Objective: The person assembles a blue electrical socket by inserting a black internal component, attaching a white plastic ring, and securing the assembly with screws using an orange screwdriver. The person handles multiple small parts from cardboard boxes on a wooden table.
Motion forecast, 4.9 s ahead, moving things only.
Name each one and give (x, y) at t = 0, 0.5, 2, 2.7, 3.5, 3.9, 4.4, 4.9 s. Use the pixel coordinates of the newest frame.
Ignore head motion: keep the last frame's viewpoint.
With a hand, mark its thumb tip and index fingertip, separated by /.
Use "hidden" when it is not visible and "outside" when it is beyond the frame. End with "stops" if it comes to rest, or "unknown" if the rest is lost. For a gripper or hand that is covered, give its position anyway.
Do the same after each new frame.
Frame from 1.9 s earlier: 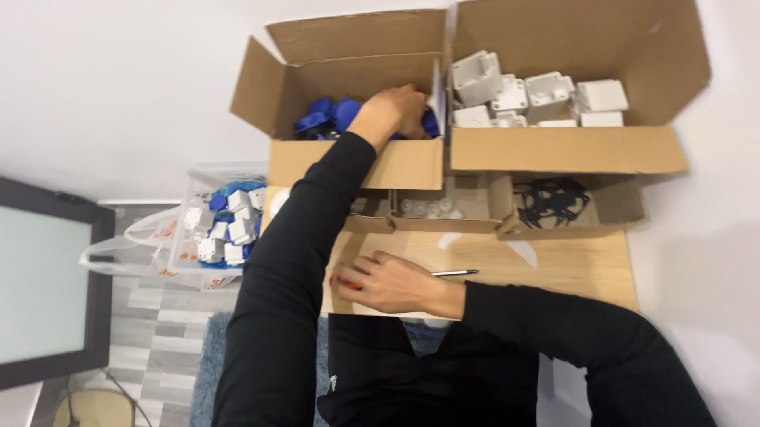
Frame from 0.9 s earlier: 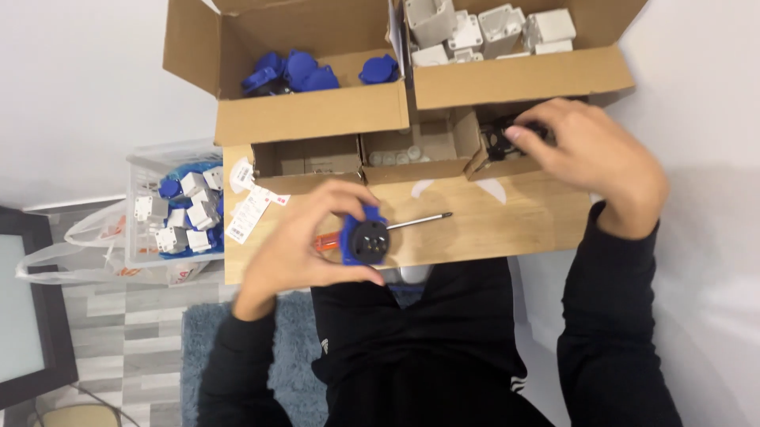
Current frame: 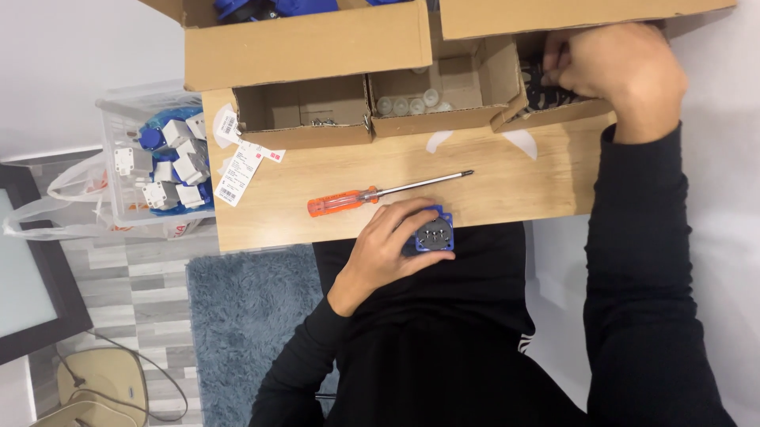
blue socket with flip lid: (432, 232) (433, 227) (431, 220) (429, 210) stops
black rubber gasket: hidden hidden (630, 83) (453, 225) (428, 208) stops
left hand: (454, 257)/(435, 214) (456, 251)/(436, 210) (451, 240)/(428, 200) (414, 223)/(420, 219) (418, 214)/(421, 223) (417, 217)/(425, 226) stops
right hand: (566, 72)/(553, 74) (561, 81)/(549, 80) (639, 70)/(654, 68) (462, 203)/(456, 199) (447, 223)/(442, 215) (445, 223)/(444, 227) stops

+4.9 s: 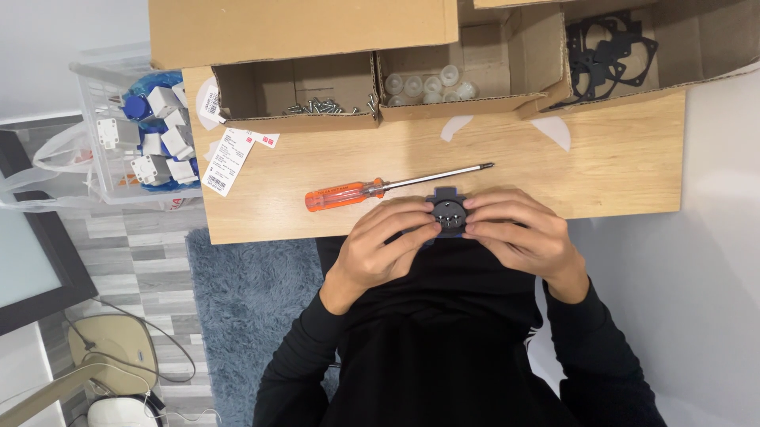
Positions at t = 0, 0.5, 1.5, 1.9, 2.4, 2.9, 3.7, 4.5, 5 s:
blue socket with flip lid: (448, 213) (448, 215) (445, 219) (442, 220) (442, 222) (442, 227) (439, 226) (442, 239) (430, 252)
black rubber gasket: (448, 212) (448, 212) (445, 217) (443, 218) (443, 219) (443, 224) (440, 224) (442, 237) (432, 250)
left hand: (433, 225)/(443, 229) (430, 226)/(439, 227) (452, 246)/(434, 208) (451, 238)/(436, 195) (451, 238)/(435, 200) (449, 243)/(431, 208) (447, 240)/(427, 206) (449, 265)/(425, 215) (444, 271)/(427, 227)
right hand: (460, 225)/(461, 230) (460, 225)/(460, 229) (468, 227)/(459, 231) (465, 232)/(454, 232) (461, 235)/(454, 238) (461, 213)/(458, 206) (454, 210)/(453, 208) (541, 156)/(552, 138) outside

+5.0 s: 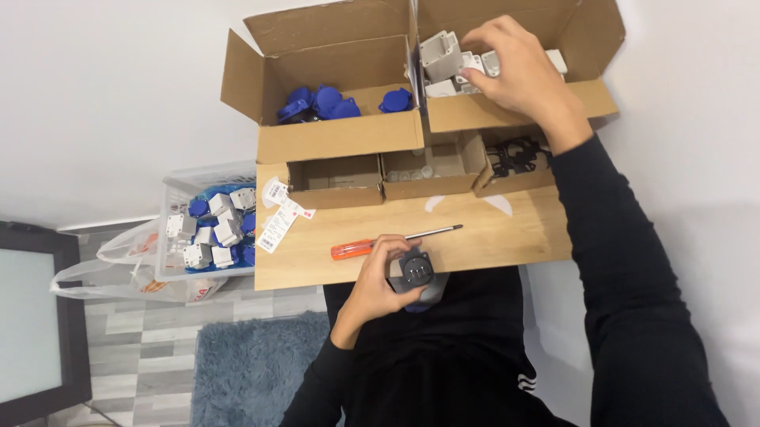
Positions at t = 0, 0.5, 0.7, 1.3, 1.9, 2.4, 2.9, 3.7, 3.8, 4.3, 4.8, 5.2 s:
blue socket with flip lid: (414, 269) (411, 266) (408, 264) (390, 250) (412, 239) (436, 242) (437, 239) (433, 239) (432, 241) stops
black rubber gasket: (416, 268) (413, 266) (409, 266) (391, 255) hidden hidden hidden hidden hidden hidden hidden hidden
white plastic socket housing: (441, 55) (450, 49) (476, 36) (455, 238) (435, 245) (446, 234) (446, 231) (438, 242) (436, 244) stops
left hand: (426, 286)/(411, 249) (422, 286)/(404, 251) (417, 282)/(401, 250) (400, 273)/(384, 232) (422, 261)/(408, 231) (441, 253)/(440, 233) (446, 253)/(444, 232) (439, 252)/(438, 242) (437, 252)/(436, 244) (436, 259)/(438, 245) stops
right hand: (464, 71)/(464, 46) (460, 58)/(464, 51) (492, 41)/(499, 35) (461, 260)/(469, 226) (435, 263)/(440, 231) (436, 264)/(442, 227) (435, 263)/(441, 222) (456, 252)/(448, 207) (453, 223)/(437, 182) (402, 163)/(423, 177) (393, 160)/(448, 185) (422, 178)/(421, 151)

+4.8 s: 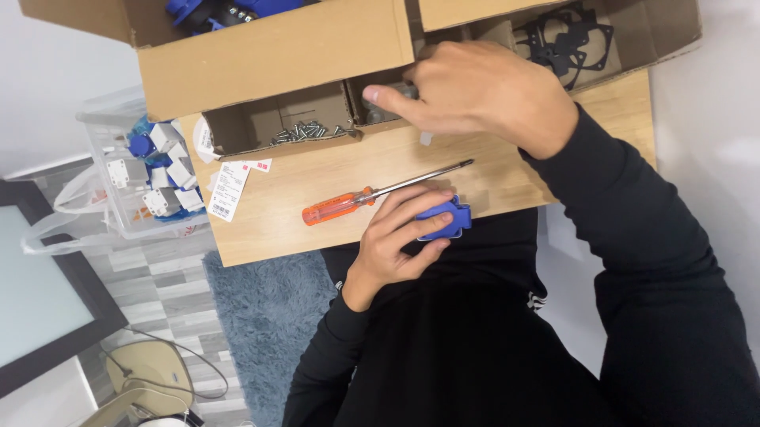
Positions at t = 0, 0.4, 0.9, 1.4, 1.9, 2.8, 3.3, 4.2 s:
blue socket with flip lid: (444, 219) (445, 220) (444, 217) (440, 221) (437, 232) (432, 248) (435, 223) (436, 221)
white plastic socket housing: (441, 230) (441, 227) (438, 211) (438, 206) (438, 213) (432, 223) (433, 209) (432, 213)
small white plastic ring: hidden hidden (535, 197) (493, 206) (473, 214) (462, 219) hidden hidden
left hand: (449, 238)/(451, 217) (451, 240)/(451, 217) (457, 241)/(437, 194) (446, 229)/(432, 191) (445, 238)/(428, 203) (440, 241)/(418, 221) (442, 229)/(422, 197) (351, 219)/(345, 208)
right hand: (370, 93)/(459, 125) (421, 139)/(415, 80) (518, 211)/(527, 189) (489, 219)/(495, 202) (475, 224)/(474, 205) (463, 228)/(461, 215) (476, 203)/(480, 175) (500, 188)/(503, 167)

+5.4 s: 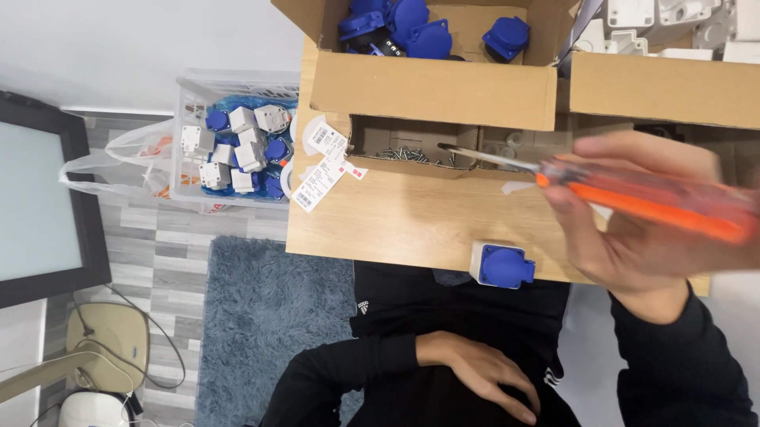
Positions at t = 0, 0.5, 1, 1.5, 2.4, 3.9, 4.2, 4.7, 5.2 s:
orange screwdriver: (558, 173) (478, 152) (496, 154) (618, 189) (691, 275) (684, 296) (678, 286) (655, 282) (648, 283)
small metal screw: hidden hidden (457, 158) (478, 161) (514, 238) (556, 271) (574, 264) stops
left hand: (529, 420)/(538, 417) (532, 420)/(539, 419) (528, 426)/(542, 423) (509, 417)/(531, 401) (516, 242)/(518, 228) (536, 280)/(547, 246) (543, 286)/(546, 243) (527, 285)/(545, 245) (529, 285)/(546, 245)
right hand: (553, 183)/(565, 156) (465, 159)/(493, 120) (481, 165)/(529, 115) (634, 190)/(742, 182) outside/(753, 269) (728, 307)/(723, 264) (702, 300)/(687, 256) (698, 306)/(655, 270) (734, 260)/(671, 258)

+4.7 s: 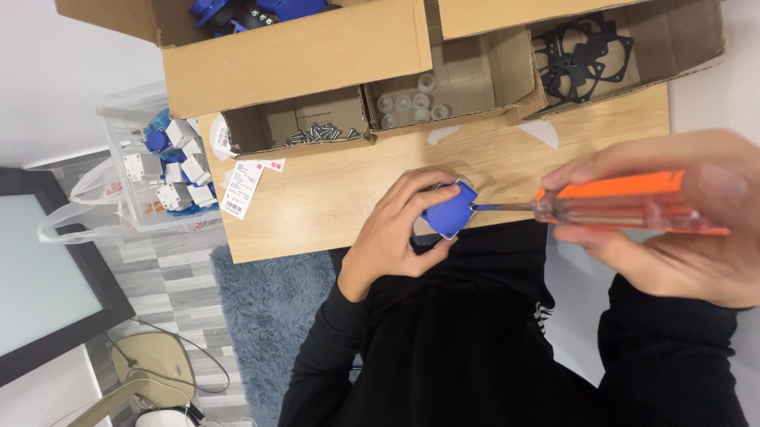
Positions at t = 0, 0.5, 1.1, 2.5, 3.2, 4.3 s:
orange screwdriver: (570, 206) (559, 210) (561, 204) (568, 215) (562, 224) (563, 216)
small metal screw: (473, 208) (473, 207) (488, 206) hidden hidden hidden
right hand: (607, 225)/(563, 194) (628, 166)/(574, 177) (526, 223)/(631, 195) (599, 238)/(576, 198) (488, 249)/(567, 203) (547, 246)/(569, 197)

